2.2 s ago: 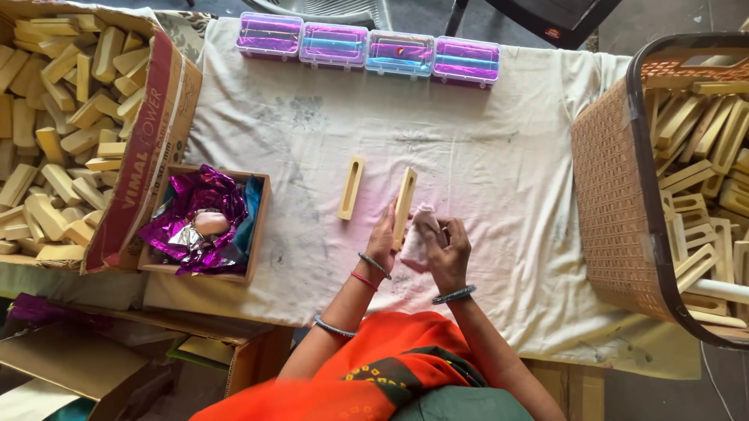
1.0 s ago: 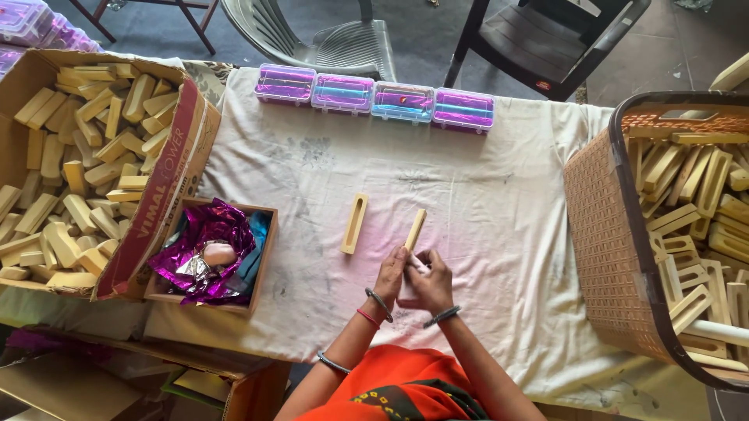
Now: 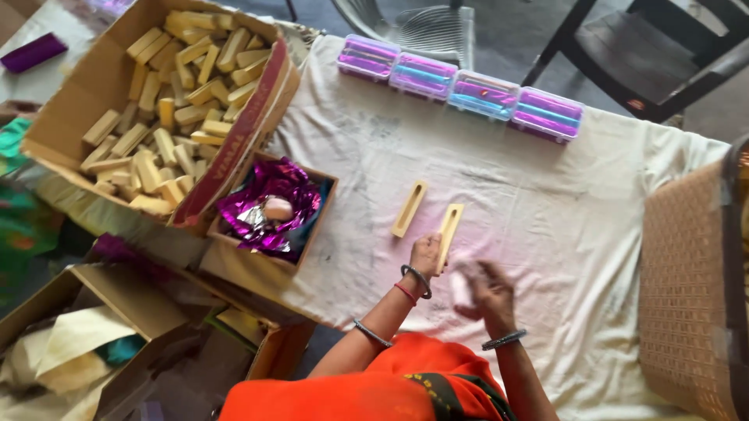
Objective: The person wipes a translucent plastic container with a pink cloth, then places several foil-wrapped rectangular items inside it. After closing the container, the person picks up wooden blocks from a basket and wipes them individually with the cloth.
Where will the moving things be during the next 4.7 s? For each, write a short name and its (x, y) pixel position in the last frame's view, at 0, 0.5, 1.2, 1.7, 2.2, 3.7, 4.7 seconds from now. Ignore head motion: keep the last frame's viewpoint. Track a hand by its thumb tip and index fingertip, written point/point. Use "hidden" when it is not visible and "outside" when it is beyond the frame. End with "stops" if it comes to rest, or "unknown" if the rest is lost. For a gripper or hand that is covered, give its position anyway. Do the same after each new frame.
pale pink cloth: (466, 288) (496, 214) (491, 249) (448, 265) (468, 227) (446, 281) (448, 256)
slotted wooden block: (447, 237) (468, 260) (443, 248) (450, 234) (454, 275) (444, 248) (448, 250)
left hand: (437, 231)/(444, 242) (461, 237)/(480, 257) (440, 227)/(461, 230) (441, 223)/(461, 232) (449, 234)/(474, 239) (440, 227)/(459, 238) (445, 227)/(463, 232)
right hand: (461, 267)/(461, 258) (494, 216)/(506, 200) (488, 242)/(490, 234) (447, 271)/(454, 250) (467, 231)/(480, 212) (444, 273)/(443, 260) (447, 255)/(450, 239)

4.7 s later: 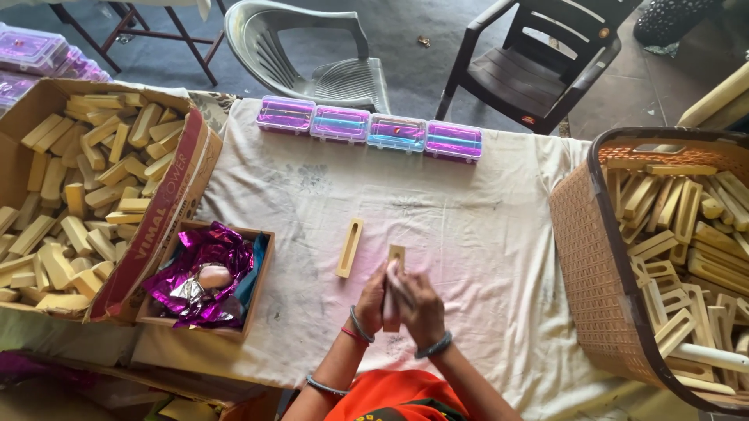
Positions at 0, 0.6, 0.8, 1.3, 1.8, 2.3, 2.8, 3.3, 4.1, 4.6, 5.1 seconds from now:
pale pink cloth: (396, 290) (410, 284) (411, 282) (399, 300) (396, 324) (412, 283) (413, 272) (424, 269) (429, 278) (425, 273) (402, 328)
slotted wooden block: (394, 284) (393, 291) (393, 294) (393, 274) (385, 271) (404, 285) (416, 267) (412, 284) (406, 273) (411, 285) (399, 270)
left hand: (387, 263)/(405, 264) (393, 263)/(409, 259) (394, 266)/(409, 266) (390, 261)/(406, 263) (372, 255)/(390, 254) (394, 271)/(419, 271) (397, 271)/(424, 268) (412, 275)/(425, 281) (393, 264)/(407, 253) (404, 276)/(419, 270) (384, 263)/(405, 269)
right hand: (394, 289)/(394, 273) (405, 277)/(404, 265) (401, 274)/(408, 259) (395, 288)/(394, 276) (400, 318)/(399, 302) (414, 274)/(419, 255) (405, 265)/(427, 235) (426, 258)/(434, 256) (425, 275)/(429, 269) (428, 253)/(429, 250) (393, 314)/(389, 311)

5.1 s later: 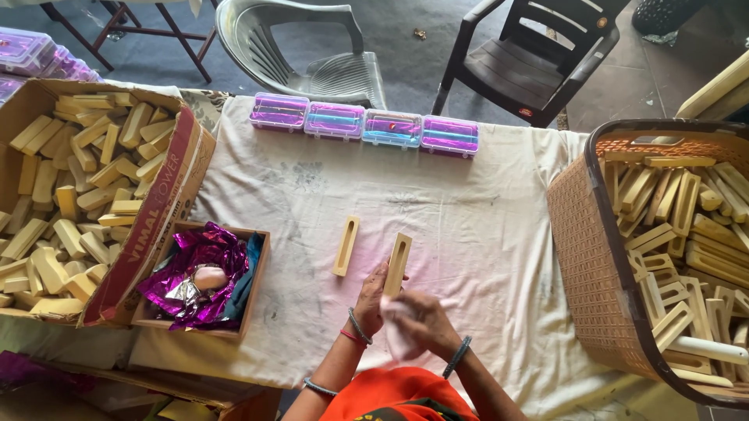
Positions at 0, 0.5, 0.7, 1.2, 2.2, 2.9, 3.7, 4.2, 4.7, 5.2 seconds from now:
pale pink cloth: (399, 327) (416, 265) (388, 324) (414, 278) (418, 272) (394, 331) (422, 291) (403, 300) (418, 267) (420, 266)
slotted wooden block: (396, 269) (399, 292) (393, 275) (398, 286) (401, 288) (398, 274) (406, 293) (407, 282) (403, 288) (406, 296)
left hand: (381, 262)/(401, 268) (382, 266)/(414, 270) (376, 265)/(401, 278) (394, 273)/(406, 261) (399, 271)/(413, 274) (389, 262)/(403, 264) (403, 277)/(417, 273) (387, 269)/(413, 281) (402, 272)/(415, 285) (393, 274)/(420, 295)
right hand: (390, 313)/(386, 310) (413, 255)/(415, 244) (386, 313)/(384, 298) (408, 263)/(413, 256) (410, 270)/(416, 271) (390, 323)/(386, 314) (420, 273)/(422, 264) (395, 288)/(396, 281) (415, 269)/(421, 249) (412, 269)/(412, 250)

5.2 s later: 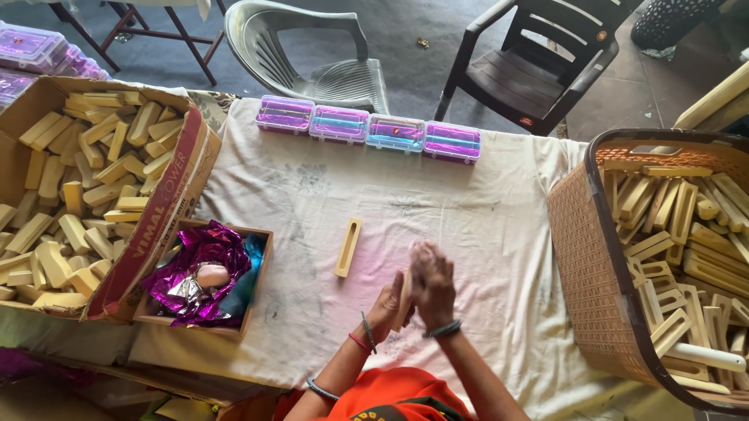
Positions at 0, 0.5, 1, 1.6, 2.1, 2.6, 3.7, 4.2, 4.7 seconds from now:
pale pink cloth: (420, 264) (400, 301) (419, 308) (497, 296) (432, 290) (410, 333) (424, 275) (424, 278) (401, 310)
slotted wooden block: (406, 292) (387, 267) (411, 279) (494, 270) stops
slotted wooden block: (348, 247) (348, 247) (348, 247) (351, 241) (397, 277) (410, 283) (402, 289) (401, 285) (401, 280)
left hand: (394, 272)/(420, 293) (375, 260)/(393, 268) (411, 278)/(415, 285) (361, 273)/(341, 257) (388, 304)/(382, 282) (398, 301)/(395, 283) (391, 297)/(400, 294) stops
right hand: (413, 267)/(413, 248) (392, 302)/(402, 277) (410, 309)/(422, 284) (491, 285)/(498, 279) (439, 287)/(436, 272) (408, 320)/(405, 313) (420, 269)/(434, 259) (421, 270)/(439, 266) (398, 300)/(415, 289)

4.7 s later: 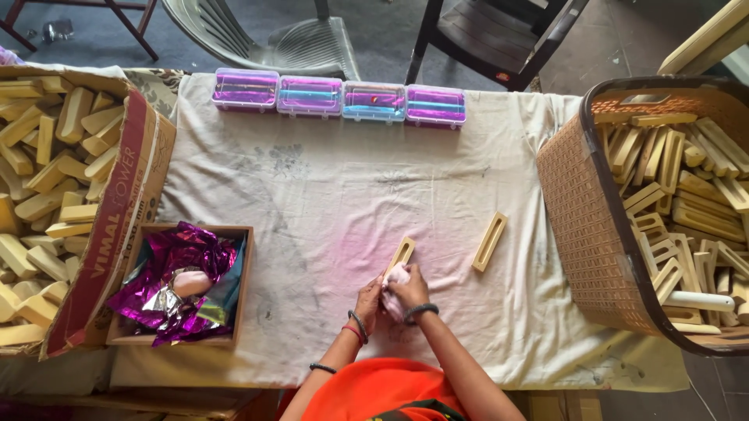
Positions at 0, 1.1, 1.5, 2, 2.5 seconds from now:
pale pink cloth: (396, 292) (385, 282) (396, 274) (386, 243) (373, 277)
slotted wooden block: (397, 264) (395, 260) (396, 267) (381, 269) (387, 259)
left hand: (380, 277)/(390, 273) (377, 275)/(387, 271) (373, 268)/(388, 287) (369, 270)/(389, 292) (351, 262)/(388, 265)
right hand: (392, 283)/(407, 269) (390, 278)/(386, 264) (401, 273)/(397, 258) (382, 237)/(386, 224) (373, 286)/(370, 270)

